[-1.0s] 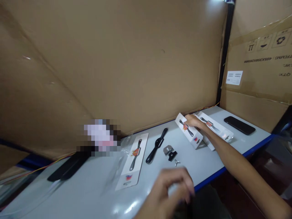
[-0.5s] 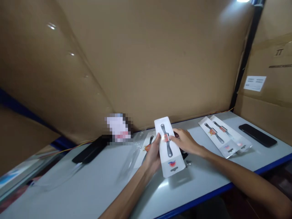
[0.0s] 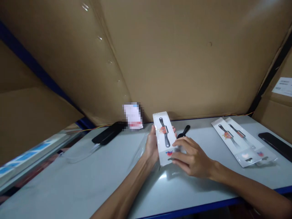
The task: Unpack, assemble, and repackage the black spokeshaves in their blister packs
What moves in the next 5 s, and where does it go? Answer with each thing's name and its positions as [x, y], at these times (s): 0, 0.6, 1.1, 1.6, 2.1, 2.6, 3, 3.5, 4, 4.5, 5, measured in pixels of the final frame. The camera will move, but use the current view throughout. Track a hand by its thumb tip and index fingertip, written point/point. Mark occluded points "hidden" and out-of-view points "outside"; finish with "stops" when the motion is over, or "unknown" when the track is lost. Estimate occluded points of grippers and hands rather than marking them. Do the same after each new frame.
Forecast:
white and yellow printed backing card: [165, 137] [166, 139] [165, 139] [166, 140] [167, 141] [167, 142] [167, 142] [167, 138] [169, 148] [216, 204] [256, 217]
left hand: [156, 126]/[173, 125] [158, 126]/[173, 127] [156, 126]/[173, 126] [159, 126]/[173, 128] [160, 126]/[174, 129] [160, 128]/[174, 129] [160, 128]/[174, 129] [159, 128]/[172, 128] [163, 130]/[172, 131] [160, 127]/[169, 127] [160, 127]/[167, 131]
right hand: [174, 159]/[172, 158] [173, 162]/[173, 164] [175, 162]/[173, 162] [174, 163]/[174, 164] [172, 164]/[174, 165] [169, 167]/[175, 163] [169, 165]/[175, 163] [175, 155]/[176, 159] [174, 173]/[173, 176] unknown

